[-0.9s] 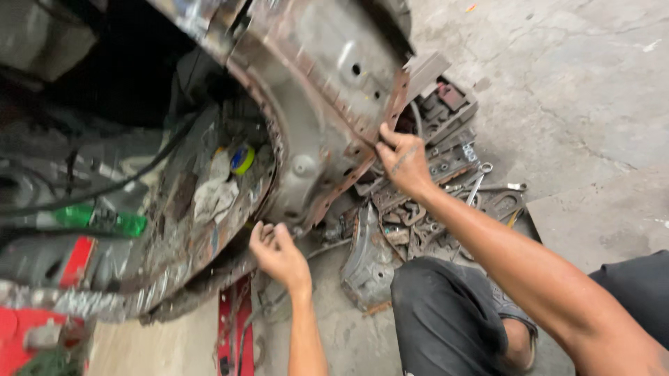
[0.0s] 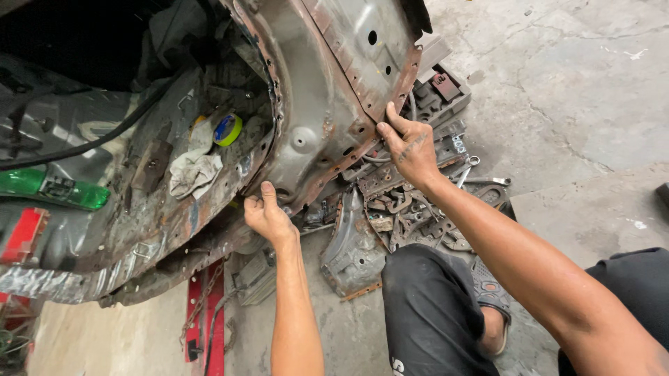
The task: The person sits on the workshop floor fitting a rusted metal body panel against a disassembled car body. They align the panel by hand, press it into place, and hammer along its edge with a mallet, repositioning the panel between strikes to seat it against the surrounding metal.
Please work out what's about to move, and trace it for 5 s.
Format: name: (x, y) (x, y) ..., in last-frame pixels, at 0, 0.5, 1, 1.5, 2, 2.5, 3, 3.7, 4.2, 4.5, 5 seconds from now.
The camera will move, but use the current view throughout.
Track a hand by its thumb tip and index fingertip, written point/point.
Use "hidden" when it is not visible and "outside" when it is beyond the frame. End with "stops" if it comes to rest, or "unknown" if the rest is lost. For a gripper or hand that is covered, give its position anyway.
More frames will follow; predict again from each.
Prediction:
rusted grey metal body panel: (326, 84) (328, 82) (335, 79) (338, 79) (340, 78) (337, 78) (330, 82) (323, 86) (321, 88) (315, 87) (309, 87)
right hand: (381, 125)/(389, 103) (379, 134)/(392, 99) (379, 137)/(396, 96) (383, 135)/(398, 95) (379, 132)/(396, 93) (377, 132)/(394, 95) (376, 135)/(396, 99) (370, 139)/(391, 103) (368, 141)/(390, 104) (366, 142)/(389, 105) (359, 142)/(387, 106)

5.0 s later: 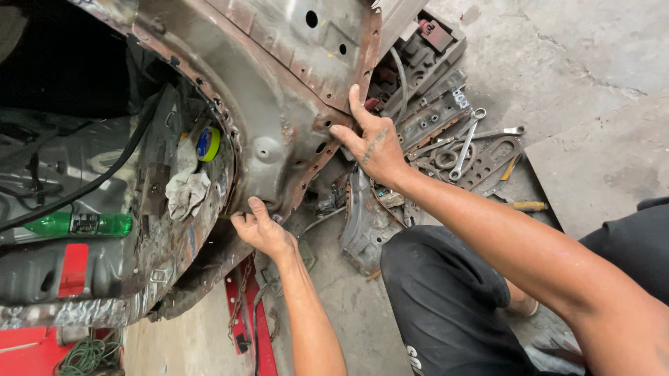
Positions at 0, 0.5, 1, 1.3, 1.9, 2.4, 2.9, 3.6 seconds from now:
rusted grey metal body panel: (270, 81) (281, 80) (309, 47) (332, 35) (342, 42) (314, 50) (340, 67) (372, 114)
left hand: (254, 199)/(251, 208) (259, 194)/(253, 198) (263, 190)/(256, 194) (292, 205)/(281, 207) (284, 205)/(280, 207) (267, 206)/(255, 199) (298, 247)/(297, 251) (320, 252)/(314, 250)
right hand: (334, 130)/(357, 83) (334, 123)/(360, 78) (353, 111)/(365, 67) (380, 103)/(378, 88) (396, 99)/(398, 84) (367, 75)/(361, 37) outside outside

